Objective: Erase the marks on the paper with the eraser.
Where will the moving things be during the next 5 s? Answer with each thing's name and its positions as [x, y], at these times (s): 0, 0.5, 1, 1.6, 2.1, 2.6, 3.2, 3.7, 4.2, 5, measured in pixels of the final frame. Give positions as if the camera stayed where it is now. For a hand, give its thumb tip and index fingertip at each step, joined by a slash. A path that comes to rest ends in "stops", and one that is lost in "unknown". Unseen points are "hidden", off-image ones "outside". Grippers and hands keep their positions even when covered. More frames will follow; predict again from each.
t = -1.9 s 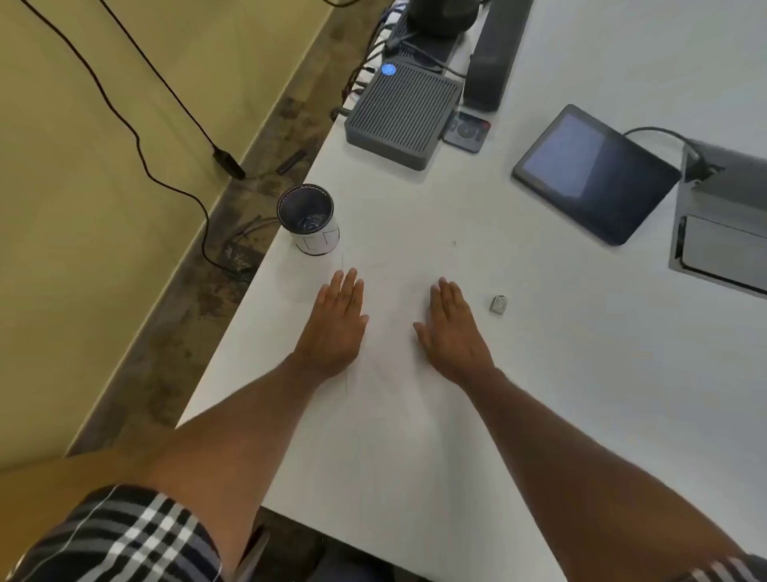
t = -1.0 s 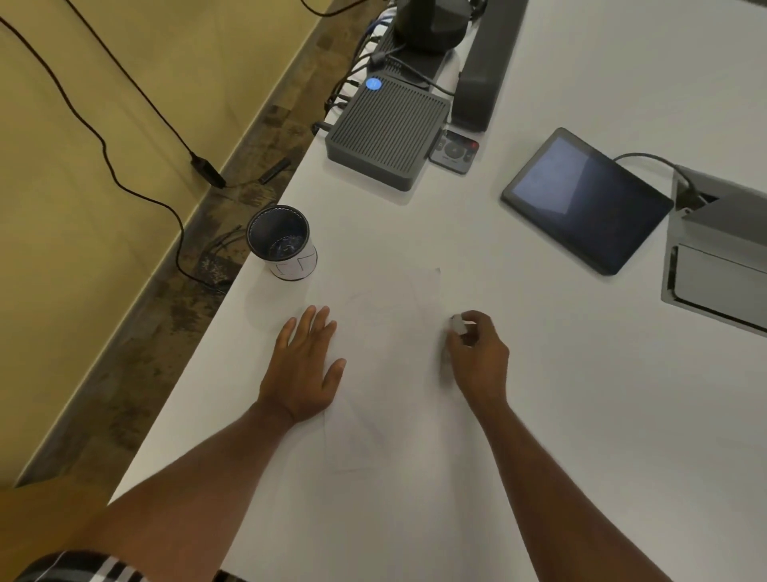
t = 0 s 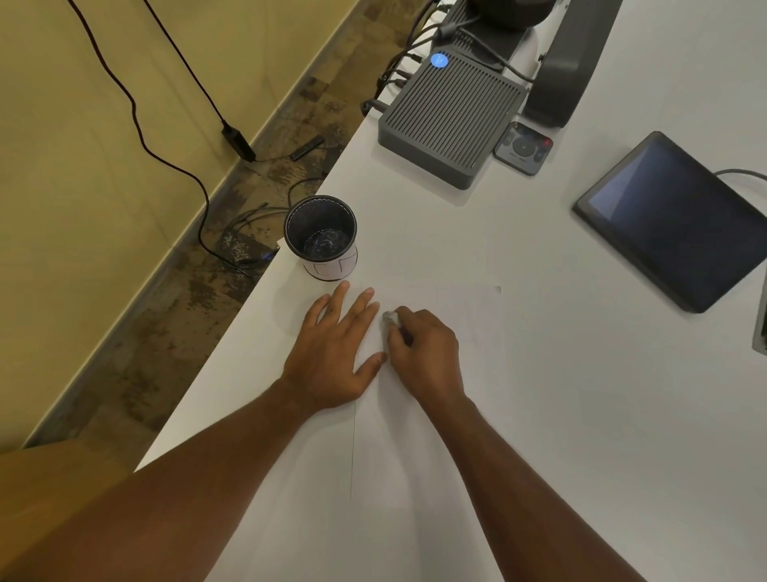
small grey-white eraser: [391, 319] [380, 320] [414, 297] [424, 291] [407, 301] [388, 322] [402, 328] [442, 302] [401, 323] [436, 295]
left hand: [384, 352]/[373, 301] [387, 348]/[373, 300] [390, 353]/[370, 298] [391, 352]/[371, 298] [391, 353]/[371, 298] [388, 356]/[371, 298] [390, 374]/[372, 292] stops
right hand: [394, 321]/[392, 321] [380, 328]/[381, 323] [420, 301]/[421, 314] [419, 303]/[421, 315] [414, 310]/[417, 321] [398, 332]/[403, 346] [404, 346]/[409, 359] [444, 308]/[447, 325] [425, 319]/[430, 333] [426, 307]/[428, 324]

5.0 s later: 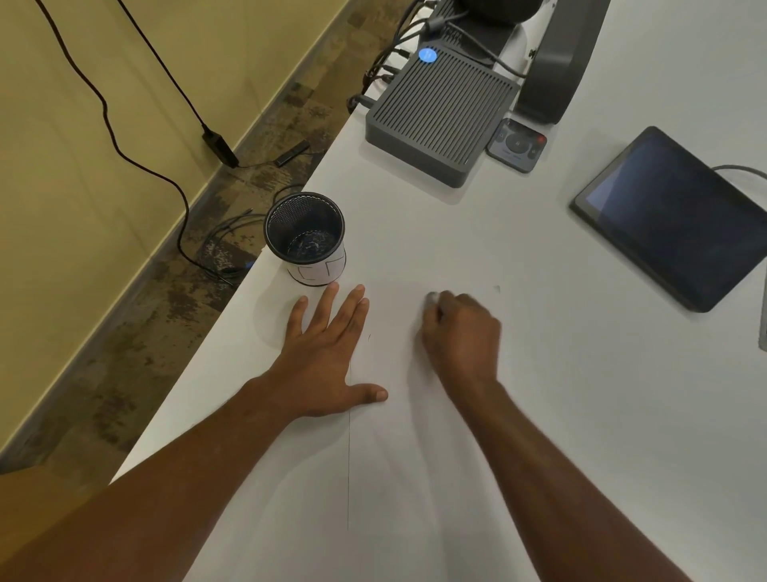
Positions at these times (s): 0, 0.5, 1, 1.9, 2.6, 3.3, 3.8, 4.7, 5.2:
small grey-white eraser: [433, 299] [409, 306] [390, 316] [452, 307] [446, 322] [414, 345] [426, 334] [404, 341] [459, 309]
right hand: [421, 312]/[424, 330] [412, 308]/[416, 333] [394, 318]/[401, 347] [455, 309]/[463, 341] [433, 334]/[447, 367] [425, 342]/[439, 370] [434, 332]/[449, 363] [413, 338]/[427, 366] [456, 312]/[466, 343]

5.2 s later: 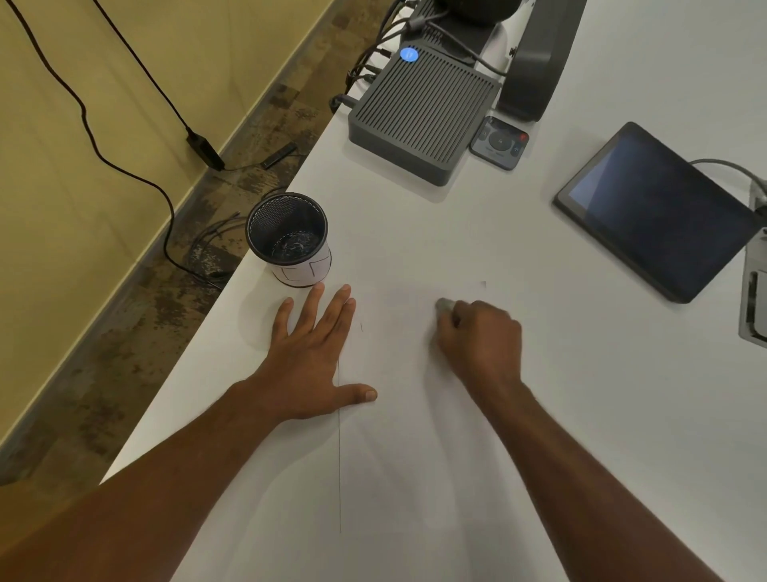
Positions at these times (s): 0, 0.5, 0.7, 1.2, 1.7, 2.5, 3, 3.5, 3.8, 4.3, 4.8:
small grey-white eraser: [445, 306] [402, 324] [459, 285] [355, 348] [417, 288] [454, 323] [447, 316] [393, 358] [400, 353] [476, 330] [409, 348]
left hand: [376, 388]/[349, 296] [377, 387]/[348, 297] [377, 388]/[350, 295] [376, 384]/[349, 297] [376, 386]/[348, 294] [366, 380]/[357, 327] [378, 397]/[352, 314] stops
right hand: [442, 309]/[452, 340] [412, 323]/[425, 349] [463, 281]/[471, 314] [373, 345]/[387, 362] [422, 288]/[429, 315] [452, 323]/[455, 348] [444, 323]/[447, 344] [405, 357]/[413, 376] [416, 350]/[424, 371] [477, 330]/[481, 363] [428, 343]/[437, 375]

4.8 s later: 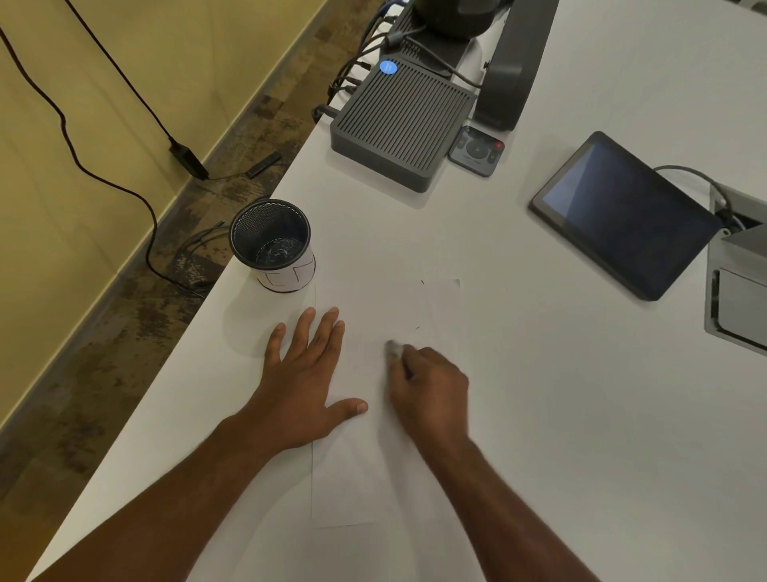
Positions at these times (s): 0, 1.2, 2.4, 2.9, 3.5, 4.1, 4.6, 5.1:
small grey-white eraser: [393, 349] [408, 326] [405, 357] [353, 382] [402, 318] [407, 289] [430, 317] [417, 356]
right hand: [411, 344]/[420, 375] [401, 333]/[411, 362] [412, 354]/[422, 387] [365, 382]/[378, 405] [407, 317]/[419, 347] [414, 289]/[423, 314] [422, 326]/[434, 358] [418, 358]/[419, 382]

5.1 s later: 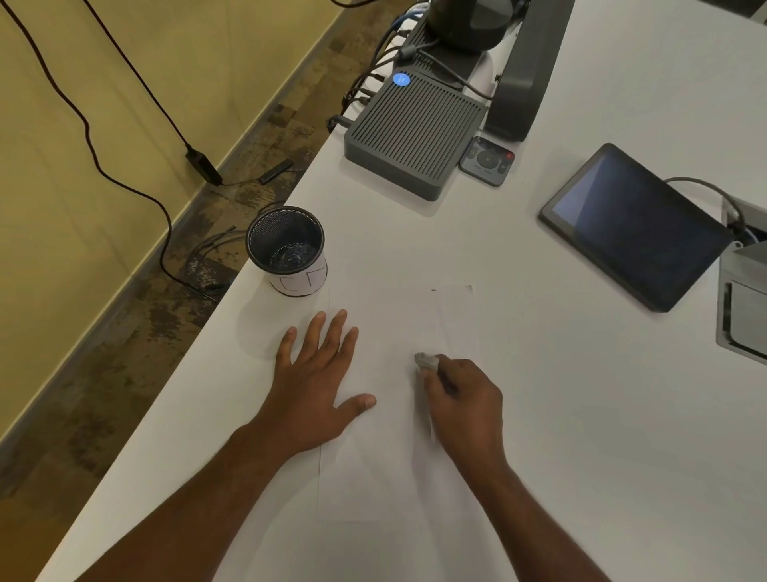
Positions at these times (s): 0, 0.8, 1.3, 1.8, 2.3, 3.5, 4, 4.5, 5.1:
small grey-white eraser: [427, 361] [429, 347] [369, 391] [439, 352] [399, 381] [431, 338] [380, 390] [437, 354] [359, 383]
left hand: [373, 391]/[350, 328] [368, 416]/[352, 341] stops
right hand: [428, 363]/[429, 387] [435, 346]/[439, 369] [390, 384]/[398, 405] [445, 350]/[451, 378] [405, 387]/[413, 410] [432, 341]/[437, 367] [390, 392]/[399, 410] [442, 355]/[449, 383] [381, 381]/[389, 389]

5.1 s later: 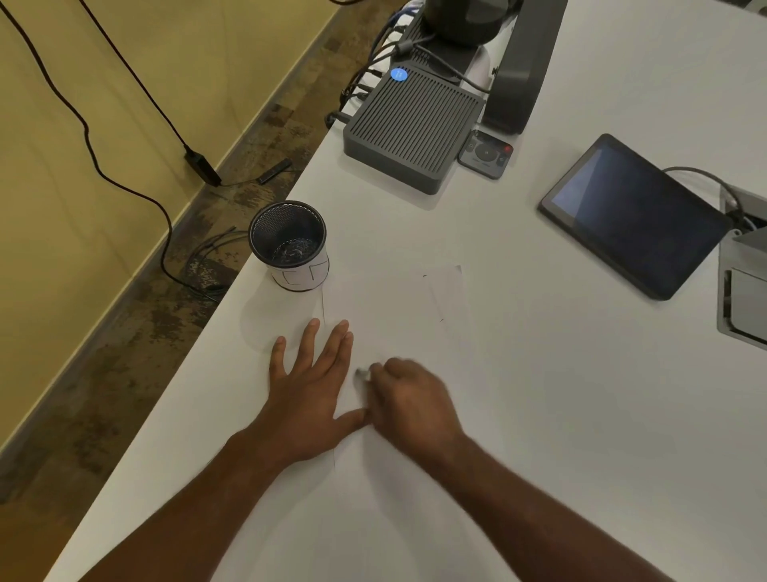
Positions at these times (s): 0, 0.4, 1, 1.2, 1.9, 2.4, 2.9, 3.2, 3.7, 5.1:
small grey-white eraser: [363, 376] [378, 335] [385, 358] [442, 323] [432, 370] [378, 375] [397, 334] [362, 376] [431, 349] [454, 343]
white sheet of paper: [399, 380] [399, 378] [401, 378] [402, 377] [399, 360] stops
right hand: [385, 373]/[394, 381] [401, 326]/[409, 344] [399, 359]/[409, 378] [447, 328]/[455, 356] [435, 367]/[430, 374] [378, 386]/[385, 406] [404, 333]/[412, 355] [385, 369]/[394, 385] [436, 347]/[445, 375] [457, 346]/[467, 373]

